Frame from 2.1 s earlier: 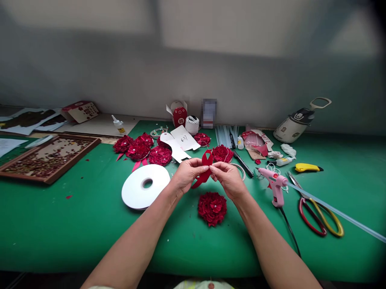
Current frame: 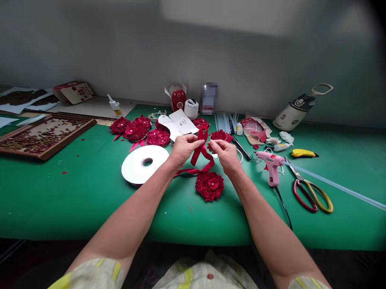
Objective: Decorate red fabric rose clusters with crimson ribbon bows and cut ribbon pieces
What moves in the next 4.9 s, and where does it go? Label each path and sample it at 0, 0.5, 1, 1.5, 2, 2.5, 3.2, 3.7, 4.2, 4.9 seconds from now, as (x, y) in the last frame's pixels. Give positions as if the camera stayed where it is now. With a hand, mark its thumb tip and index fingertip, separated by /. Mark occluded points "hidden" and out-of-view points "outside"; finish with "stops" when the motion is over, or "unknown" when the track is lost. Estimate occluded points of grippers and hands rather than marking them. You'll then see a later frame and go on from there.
crimson satin ribbon: (202, 144) (198, 143) (196, 142) (195, 140) (204, 150) (206, 151) (207, 148) stops
pink hot glue gun: (271, 164) (271, 164) (271, 164) (271, 164) (271, 164) (271, 164) (271, 164) (271, 164) (275, 162) (283, 159)
left hand: (207, 141)/(204, 142) (202, 138)/(200, 140) (200, 137)/(198, 138) (199, 135)/(197, 135) (210, 145)/(208, 146) (212, 146)/(209, 148) (211, 146)/(208, 146) (210, 141)/(207, 140) (210, 142)/(208, 141) (208, 144)/(207, 143)
right hand: (211, 142)/(208, 145) (202, 150)/(202, 153) (208, 145)/(206, 150) (212, 178)/(214, 179) (210, 147)/(210, 148) (209, 150)/(211, 152) (213, 148)/(214, 150) (276, 180)/(274, 180) (270, 165)/(272, 162) (284, 157)/(275, 156)

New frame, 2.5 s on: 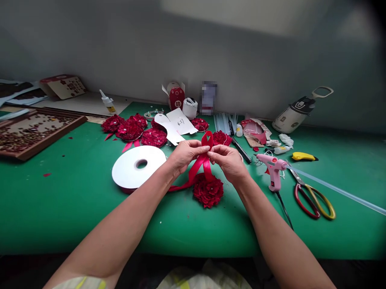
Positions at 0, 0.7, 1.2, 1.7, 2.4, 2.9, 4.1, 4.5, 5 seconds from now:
crimson satin ribbon: (205, 153) (207, 150) (204, 146) (206, 145) (206, 148) (207, 147) (204, 151) stops
pink hot glue gun: (273, 167) (273, 167) (273, 167) (279, 166) (289, 164) (253, 164) (236, 159) stops
left hand: (212, 148)/(209, 150) (211, 148)/(207, 148) (210, 143)/(207, 142) (210, 144)/(208, 142) (208, 146)/(207, 144) (209, 145)/(208, 144) (212, 148)/(209, 146) stops
right hand: (209, 152)/(211, 154) (213, 151)/(214, 152) (281, 186)/(278, 186) (272, 168)/(273, 165) (289, 161)/(278, 159) (255, 163)/(243, 162) (234, 162)/(227, 160) (233, 163)/(225, 166) (232, 163)/(226, 167)

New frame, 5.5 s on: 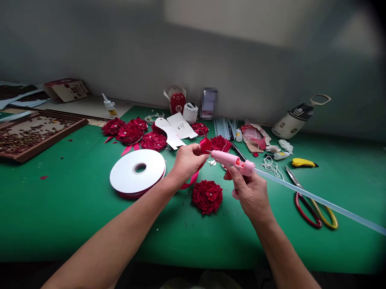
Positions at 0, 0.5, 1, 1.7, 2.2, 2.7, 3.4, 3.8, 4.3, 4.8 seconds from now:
crimson satin ribbon: (204, 153) (205, 152) (205, 151) (204, 154) (196, 145) (198, 147) (198, 151) (203, 152) (205, 147) (203, 151)
pink hot glue gun: (233, 165) (233, 165) (233, 164) (261, 156) (281, 175) (273, 179) stops
left hand: (211, 156)/(209, 154) (210, 156)/(209, 155) (211, 156)/(208, 155) (212, 157)/(209, 154) (202, 143)/(200, 138) (206, 147)/(204, 142) (205, 147)/(204, 146) (196, 142)/(200, 144) (200, 140)/(205, 145) (200, 141)/(204, 147)
right hand: (232, 169)/(227, 175) (231, 170)/(229, 181) (231, 171)/(230, 181) (257, 161)/(250, 164) (276, 172)/(270, 174) (284, 194)/(289, 190) (198, 157)/(200, 159) (204, 159)/(208, 162) (211, 149)/(212, 148) (205, 153)/(206, 153)

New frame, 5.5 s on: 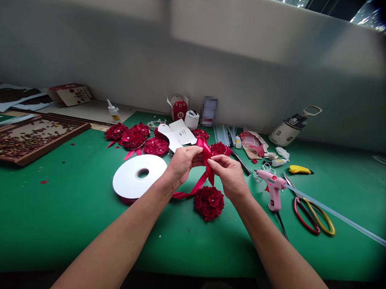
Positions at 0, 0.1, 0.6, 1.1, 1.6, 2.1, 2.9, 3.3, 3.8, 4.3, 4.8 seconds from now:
left hand: (205, 149)/(211, 153) (205, 149)/(211, 152) (211, 152)/(210, 155) (211, 153)/(210, 155) (210, 153)/(210, 154) (209, 152)/(208, 155) (215, 161)/(214, 153) (212, 156)/(210, 158) stops
right hand: (208, 160)/(209, 162) (208, 160)/(209, 163) (207, 160)/(208, 164) (205, 162)/(207, 166) (205, 162)/(207, 166) (205, 166)/(209, 171) (210, 155)/(215, 160) (211, 153)/(213, 157) (215, 152)/(214, 155) (218, 149)/(214, 153) (221, 145)/(217, 147)

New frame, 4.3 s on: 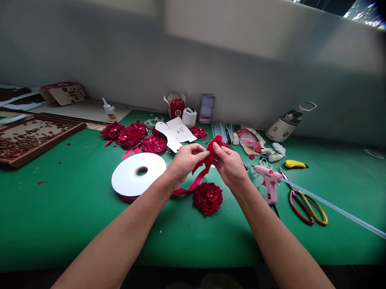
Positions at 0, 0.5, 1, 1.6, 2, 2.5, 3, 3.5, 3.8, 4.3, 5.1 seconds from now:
crimson satin ribbon: (210, 155) (210, 150) (208, 150) (206, 154) (203, 152) (201, 152) (195, 143) (197, 147) (196, 142) (196, 145) (185, 186)
red fabric rose cluster: (207, 198) (207, 198) (207, 198) (207, 198) (207, 198) (207, 198) (207, 198) (207, 198) (206, 201) (199, 174) (202, 158)
left hand: (212, 152)/(209, 155) (211, 149)/(209, 151) (209, 148)/(208, 150) (208, 150)/(205, 155) (205, 149)/(203, 152) (204, 147)/(201, 152) (197, 141)/(196, 143) (200, 144)/(200, 149) (199, 143)/(199, 147) (199, 146)/(201, 145) (201, 153)/(205, 156)
right hand: (216, 145)/(212, 149) (218, 141)/(215, 143) (211, 150)/(212, 151) (210, 151)/(209, 154) (209, 150)/(206, 154) (211, 150)/(205, 158) (214, 180)/(214, 180) (218, 185)/(219, 191) (218, 190)/(219, 194) (215, 161)/(213, 165) (213, 147)/(212, 149)

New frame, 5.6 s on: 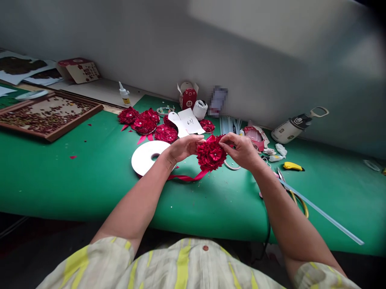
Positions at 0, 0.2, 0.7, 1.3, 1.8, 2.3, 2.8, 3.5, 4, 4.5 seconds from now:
crimson satin ribbon: (197, 176) (203, 172) (206, 169) (206, 171) (208, 170) (202, 177) (200, 140) (212, 148) (207, 148) (209, 151)
red fabric rose cluster: (211, 154) (211, 152) (209, 152) (209, 153) (213, 148) (205, 136) (200, 146) (209, 145) (206, 147) (207, 149)
left hand: (203, 138)/(206, 146) (212, 148)/(212, 148) (211, 147)/(212, 145) (212, 148)/(212, 148) (211, 136)/(215, 138) (217, 135)/(212, 130) (207, 142)/(199, 139) (216, 140)/(214, 137) (211, 142)/(209, 139) (213, 146)/(210, 144)
right hand: (220, 144)/(220, 146) (220, 143)/(219, 146) (218, 144)/(217, 138) (214, 154)/(209, 148) (215, 151)/(215, 148) (211, 141)/(207, 143) (200, 162)/(198, 148) (218, 147)/(218, 147) (211, 151)/(213, 148) (214, 152)/(215, 150)

